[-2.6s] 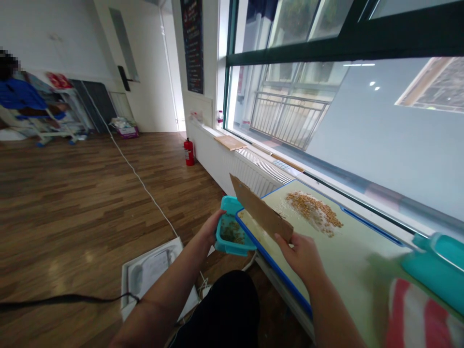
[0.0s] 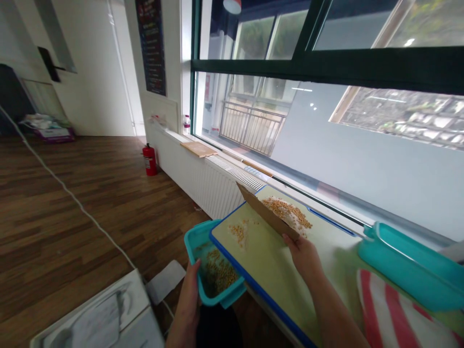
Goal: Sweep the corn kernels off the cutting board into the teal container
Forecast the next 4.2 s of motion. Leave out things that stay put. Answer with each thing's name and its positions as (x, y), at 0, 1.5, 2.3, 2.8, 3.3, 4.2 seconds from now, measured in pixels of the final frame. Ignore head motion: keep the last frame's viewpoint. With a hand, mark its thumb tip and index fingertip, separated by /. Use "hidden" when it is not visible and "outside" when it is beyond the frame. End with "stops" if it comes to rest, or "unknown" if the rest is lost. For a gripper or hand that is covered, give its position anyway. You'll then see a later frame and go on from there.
brown cardboard piece: (268, 214) (270, 230) (271, 239) (269, 236) (309, 247) (274, 258)
teal square container: (215, 264) hidden (215, 265) (219, 279) (216, 273) (211, 262)
right hand: (286, 234)/(282, 238) (291, 248)/(287, 248) (294, 256)/(288, 249) (292, 255)/(287, 248) (322, 290)/(322, 308) (273, 305)/(270, 309)

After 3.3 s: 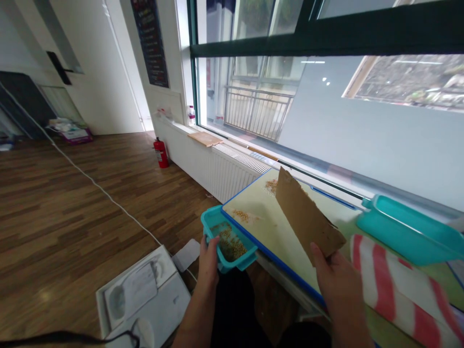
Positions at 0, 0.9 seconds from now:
brown cardboard piece: (304, 215) (274, 223)
left hand: (216, 236)/(212, 232) (213, 226)/(210, 223)
right hand: (313, 244)/(314, 260) (272, 253)/(271, 260)

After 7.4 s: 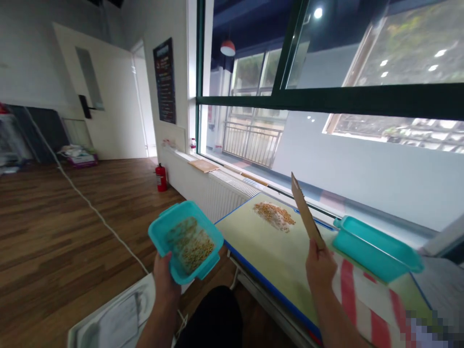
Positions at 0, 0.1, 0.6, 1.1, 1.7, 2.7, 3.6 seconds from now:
brown cardboard piece: (307, 213) (306, 215) (294, 214) (300, 214) (298, 218) hidden (272, 249)
teal square container: (186, 242) (196, 243) (220, 247) (220, 251) (235, 249) (247, 223) (226, 234)
left hand: (172, 250)/(172, 243) (180, 249)/(181, 242) (207, 249)/(208, 244) (209, 251)/(208, 246) (225, 253)/(225, 247) (239, 227)/(242, 220) (222, 239)/(217, 231)
right hand: (312, 241)/(313, 239) (311, 240)/(309, 242) (306, 237)/(300, 236) (309, 238)/(303, 241) (308, 237)/(308, 235) unknown

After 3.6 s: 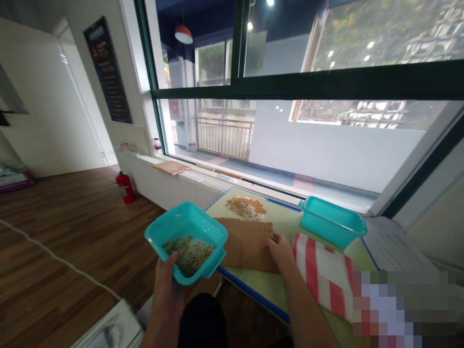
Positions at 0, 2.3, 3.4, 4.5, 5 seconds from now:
brown cardboard piece: (245, 244) (269, 204) (260, 209) (261, 217) (260, 221)
teal square container: (186, 242) (176, 259) (176, 258) (177, 256) (177, 260)
left hand: (180, 250)/(177, 240) (164, 270)/(167, 259) (166, 269)/(170, 256) (165, 268)/(170, 257) (162, 273)/(168, 261)
right hand: (270, 241)/(270, 234) (283, 216)/(285, 210) (278, 219)/(280, 213) (280, 222)/(281, 217) (279, 225)/(280, 223)

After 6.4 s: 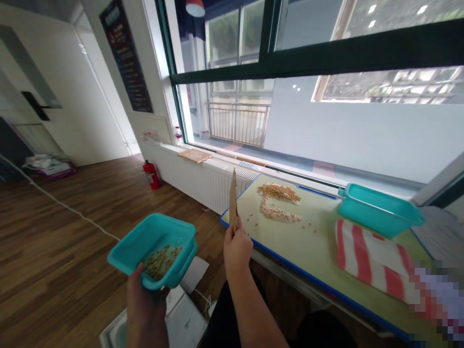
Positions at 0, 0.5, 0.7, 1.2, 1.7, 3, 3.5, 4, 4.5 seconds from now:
brown cardboard piece: (233, 201) (257, 209) (260, 208) (227, 197) (243, 202) (331, 214) (326, 214) (306, 215) (290, 213)
teal square container: (154, 251) (203, 249) (211, 250) (203, 251) (205, 252) hidden hidden (224, 262) (219, 255)
left hand: (148, 261)/(149, 253) (194, 253)/(189, 251) (203, 253)/(196, 249) (197, 255)/(190, 251) (198, 256)/(192, 251) unknown
right hand: (234, 226)/(237, 215) (259, 230)/(260, 222) (262, 227)/(263, 222) (228, 218)/(231, 208) (244, 221)/(245, 212) (342, 244)/(345, 234) (331, 236)/(335, 230) (314, 234)/(316, 232) (296, 232)/(297, 227)

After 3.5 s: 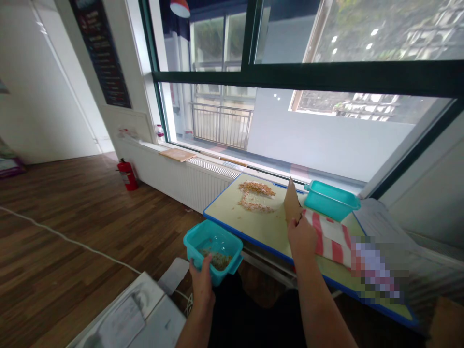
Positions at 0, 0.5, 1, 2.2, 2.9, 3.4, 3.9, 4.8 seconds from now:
brown cardboard piece: (291, 203) (277, 204) (264, 202) (258, 204) (238, 189) (230, 187) (225, 190) (223, 197)
teal square container: hidden (206, 251) (201, 244) (198, 243) (205, 243) (203, 243) (195, 239) (195, 239)
pile of corn kernels: (256, 195) (256, 195) (249, 194) (246, 196) (252, 189) stops
right hand: (295, 219)/(298, 216) (281, 219)/(284, 218) (267, 218)/(270, 215) (261, 218)/(263, 218) (246, 200)/(248, 197) (240, 196)/(243, 195) (239, 199)/(241, 198) (246, 203)/(238, 196)

